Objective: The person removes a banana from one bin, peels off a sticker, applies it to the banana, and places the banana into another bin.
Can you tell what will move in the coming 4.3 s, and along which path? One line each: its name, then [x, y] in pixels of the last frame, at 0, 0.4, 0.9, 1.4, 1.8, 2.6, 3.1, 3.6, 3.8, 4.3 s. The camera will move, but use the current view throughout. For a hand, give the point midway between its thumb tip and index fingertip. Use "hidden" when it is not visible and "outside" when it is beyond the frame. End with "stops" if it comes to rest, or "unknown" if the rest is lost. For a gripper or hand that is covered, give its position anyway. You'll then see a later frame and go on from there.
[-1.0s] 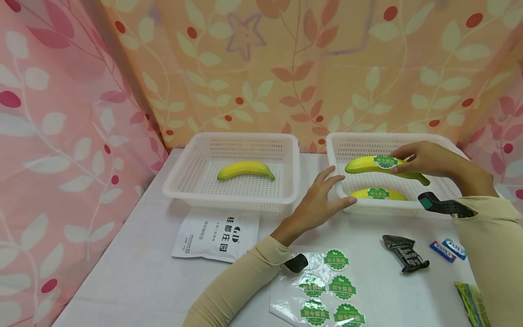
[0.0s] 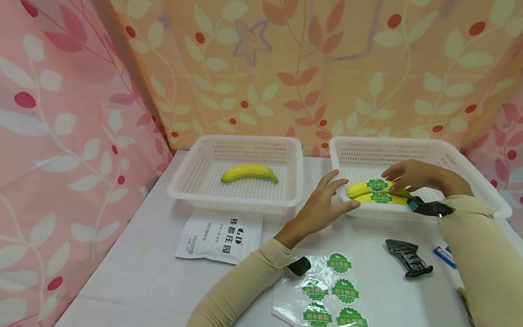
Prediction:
left hand: [354, 192] [355, 192] [354, 192] [350, 202] [287, 205] [184, 180] stops
right hand: [388, 186] [384, 180] [378, 200] [377, 207] [378, 207] [377, 207] [348, 194] [287, 173] [269, 173] [248, 169]

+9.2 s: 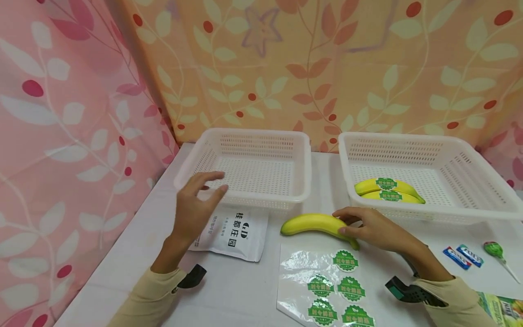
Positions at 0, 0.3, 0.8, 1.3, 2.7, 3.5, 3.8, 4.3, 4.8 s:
round green sticker: [345, 261] [345, 261] [345, 261] [345, 261] [333, 251] [342, 235] [337, 231] [323, 226] [324, 226]
glossy sheet of green stickers: [323, 284] [323, 284] [323, 284] [319, 283] [311, 278] [317, 284] stops
left hand: [225, 183] [289, 227] [329, 266] [325, 266] [321, 246] [333, 247] [328, 237] [319, 230] [319, 222]
right hand: [333, 225] [334, 227] [334, 226] [335, 226] [331, 256] [350, 242] [343, 234] [330, 236] [332, 229]

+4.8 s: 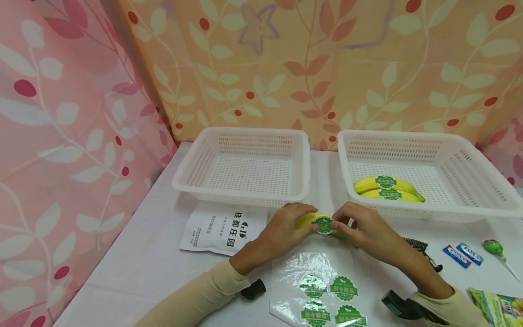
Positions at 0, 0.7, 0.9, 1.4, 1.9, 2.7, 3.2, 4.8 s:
yellow banana: [320, 223] [320, 229] [320, 229] [319, 229] [319, 230] [320, 231] [329, 234] [410, 166]
round green sticker: [323, 225] [320, 230] [320, 230] [319, 229] [319, 230] [318, 230] hidden [411, 165]
left hand: [318, 221] [317, 227] [317, 227] [317, 226] [316, 232] [316, 232] [343, 211] [355, 189]
right hand: [331, 228] [327, 231] [327, 230] [318, 233] [319, 233] [329, 236] [331, 239] [430, 173]

